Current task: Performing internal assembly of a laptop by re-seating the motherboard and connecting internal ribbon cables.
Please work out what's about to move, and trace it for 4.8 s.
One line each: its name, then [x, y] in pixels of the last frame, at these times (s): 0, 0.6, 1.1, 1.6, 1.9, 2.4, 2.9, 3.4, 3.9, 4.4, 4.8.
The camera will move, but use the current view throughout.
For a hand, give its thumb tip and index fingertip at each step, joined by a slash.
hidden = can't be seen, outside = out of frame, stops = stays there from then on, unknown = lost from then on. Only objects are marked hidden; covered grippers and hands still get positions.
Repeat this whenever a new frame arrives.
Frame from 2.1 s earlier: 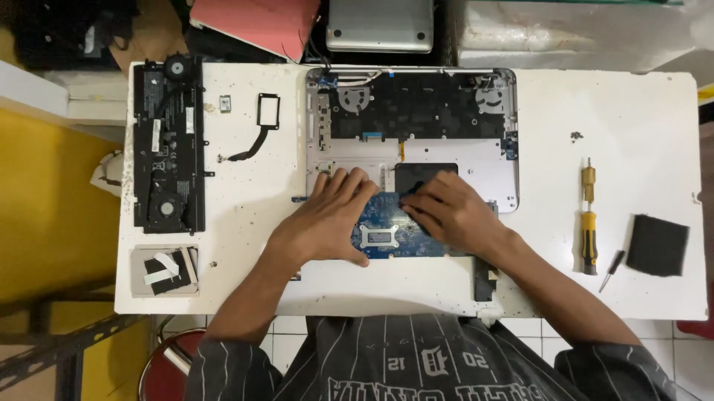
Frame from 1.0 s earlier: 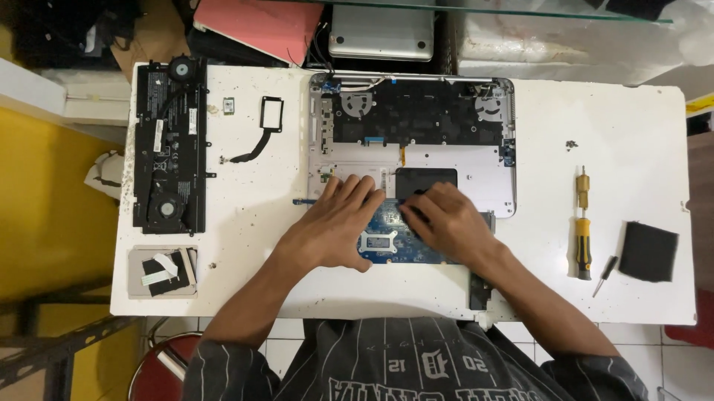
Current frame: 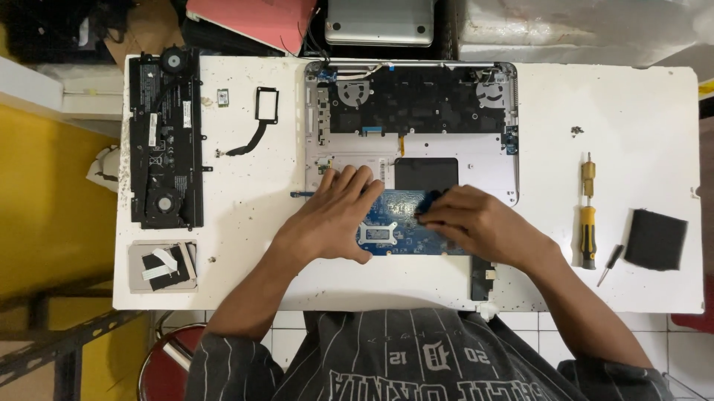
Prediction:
blue laptop motherboard: [386, 225] [386, 224] [385, 224] [384, 225] [383, 224] [383, 225] [381, 225] [370, 216] [369, 220] [370, 219] [361, 217]
small black brush: [425, 206] [426, 202] [412, 224] [400, 234] [400, 206] [400, 204] [401, 212] [403, 210] [408, 203] [410, 231] [410, 239]
left hand: [362, 260]/[379, 195] [361, 259]/[379, 196] [362, 258]/[379, 199] [363, 260]/[379, 198] [362, 258]/[378, 196] [362, 261]/[379, 196] [367, 265]/[392, 186] [353, 251]/[381, 181] [388, 252]/[404, 187] [386, 252]/[407, 186] [378, 248]/[399, 185]
right hand: [424, 231]/[420, 225] [437, 218]/[429, 213] [411, 255]/[404, 252] [398, 263]/[396, 264] [403, 231]/[397, 229] [399, 222]/[398, 216] [401, 230]/[399, 225] [404, 228]/[401, 222] [413, 220]/[404, 217] [411, 260]/[405, 257] [410, 265]/[408, 261]

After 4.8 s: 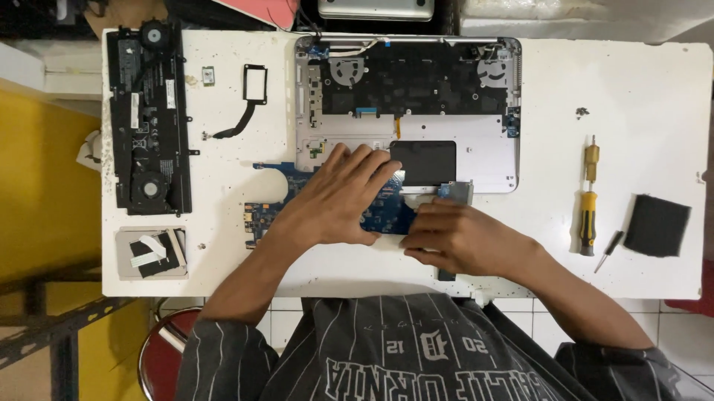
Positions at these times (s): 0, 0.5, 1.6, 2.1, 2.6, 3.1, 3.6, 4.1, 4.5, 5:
blue laptop motherboard: [356, 203] [345, 200] stops
small black brush: [407, 226] [410, 210] [415, 209] [408, 210] [410, 207] [424, 194] [431, 204] [441, 163] [446, 163] [455, 165]
left hand: [373, 235]/[396, 170] [362, 233]/[383, 165] [386, 227]/[397, 176] [384, 226]/[397, 193] [383, 224]/[389, 202] stops
right hand: [406, 253]/[404, 250] [409, 223]/[407, 218] [412, 230]/[411, 225] [404, 226]/[405, 222] [405, 230]/[406, 226] [421, 213]/[420, 207] [430, 225]/[431, 221] [435, 174]/[436, 168] [447, 165]/[446, 165] [457, 164]/[465, 171]

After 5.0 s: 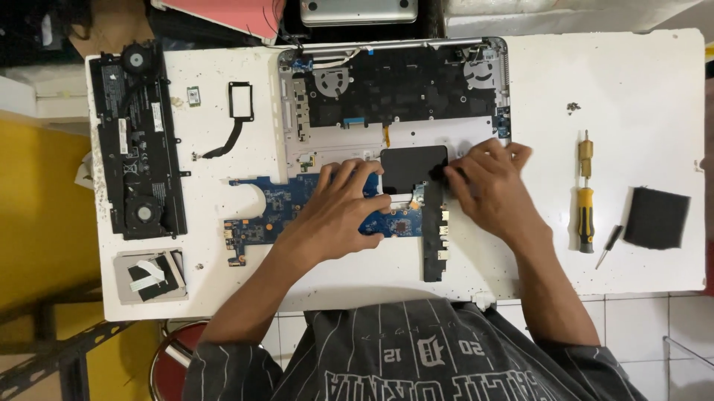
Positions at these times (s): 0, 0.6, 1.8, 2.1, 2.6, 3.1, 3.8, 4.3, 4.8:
blue laptop motherboard: [335, 209] [334, 208] [335, 212] [336, 216] [365, 215] [380, 216] [348, 168] [352, 139] [355, 122]
small black brush: [442, 172] [452, 198] [490, 216] [518, 203] [529, 205] [527, 212] [438, 241] [404, 197] [388, 182]
left hand: [376, 235]/[379, 215] [376, 235]/[377, 215] [366, 243]/[381, 215] [363, 242]/[386, 222] [407, 242]/[429, 214] [403, 250]/[448, 192] [362, 198]/[364, 108] [368, 168]/[376, 72] [381, 165]/[393, 50]
right hand: [444, 171]/[453, 177] [451, 199]/[460, 206] [484, 212]/[487, 221] [509, 202]/[492, 203] [512, 201]/[514, 216] [510, 203]/[497, 225] [439, 257]/[428, 235] [411, 222]/[405, 220] [399, 194]/[388, 196]

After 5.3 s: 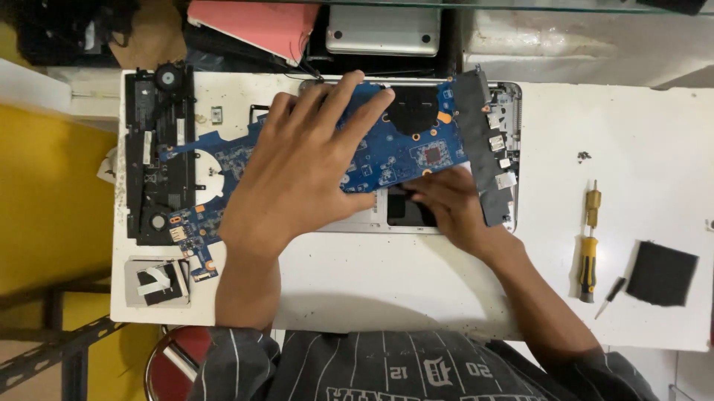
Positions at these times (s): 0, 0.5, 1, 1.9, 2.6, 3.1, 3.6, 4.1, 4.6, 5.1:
blue laptop motherboard: [340, 162] [342, 159] [353, 172] [357, 176] [402, 211] [432, 225] [416, 223] [445, 240] [434, 270] [431, 251]
yellow and black screwdriver: [589, 243] [589, 243] [589, 243] [589, 243] [589, 243] [595, 242] [539, 261] [539, 273] stops
left hand: [371, 194]/[385, 96] [371, 192]/[386, 93] [377, 207]/[397, 110] [381, 209]/[404, 117] [434, 259]/[474, 176] [450, 259]/[501, 182] [429, 250]/[468, 187] [448, 273]/[470, 199] [465, 271]/[486, 241] [458, 196]/[498, 273]
right hand: [410, 196]/[405, 182] [441, 203]/[424, 193] [455, 225]/[433, 229] [459, 208]/[443, 198] [422, 280]/[417, 254] [603, 260]/[621, 249] [544, 271]/[547, 264] [611, 217]/[617, 198] [602, 178]/[588, 172] [611, 176]/[594, 161]

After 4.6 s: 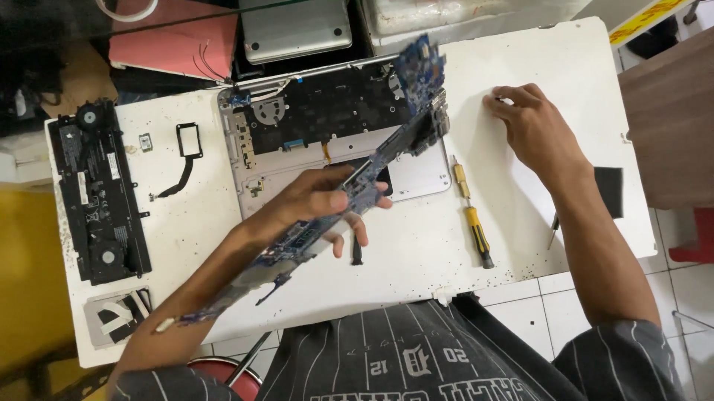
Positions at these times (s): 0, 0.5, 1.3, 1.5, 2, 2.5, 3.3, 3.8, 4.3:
blue laptop motherboard: [329, 217] [338, 207] [348, 203] [354, 198] [423, 184] [572, 140] [584, 86] [573, 92] [582, 84]
left hand: [338, 204]/[384, 186] [351, 151]/[403, 212] [362, 146]/[412, 204] [372, 141]/[418, 203] [463, 130]/[486, 221] [455, 85]/[484, 114] [481, 86]/[487, 80] [476, 78]/[484, 70] [477, 62]/[491, 61]
right hand: [499, 113]/[489, 111] [512, 111]/[495, 101] [514, 125]/[493, 99] [509, 156]/[480, 116] [584, 157]/[528, 156] [693, 175]/[671, 187] [683, 94]/[671, 103] [657, 110]/[653, 116] [667, 108]/[664, 114]

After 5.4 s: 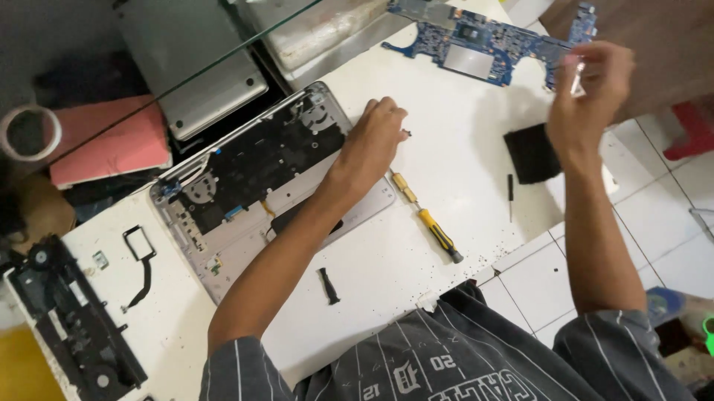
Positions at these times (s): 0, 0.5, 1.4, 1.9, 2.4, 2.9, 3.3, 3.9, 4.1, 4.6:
yellow and black screwdriver: [425, 216] [425, 216] [425, 216] [425, 216] [425, 216] [425, 216] [425, 216] [425, 216] [425, 216] [435, 182]
pile of tiny screws: [407, 133] [407, 133] [469, 84] [463, 82] stops
left hand: [401, 133]/[403, 114] [397, 135]/[396, 126] [450, 85]/[457, 102] [409, 97]/[423, 87] [404, 130]/[404, 127] [443, 109]/[441, 108] [425, 90]/[427, 92] [402, 133]/[401, 130] [363, 144]/[366, 142] [164, 185]/[157, 172]
right hand: [573, 53]/[575, 53] [437, 156]/[423, 138] [470, 93]/[464, 89] [539, 115]/[531, 108] [429, 164]/[426, 138] [446, 147]/[444, 115] [469, 143]/[474, 108] [446, 138]/[446, 105] [430, 156]/[430, 125] [425, 196]/[422, 173]

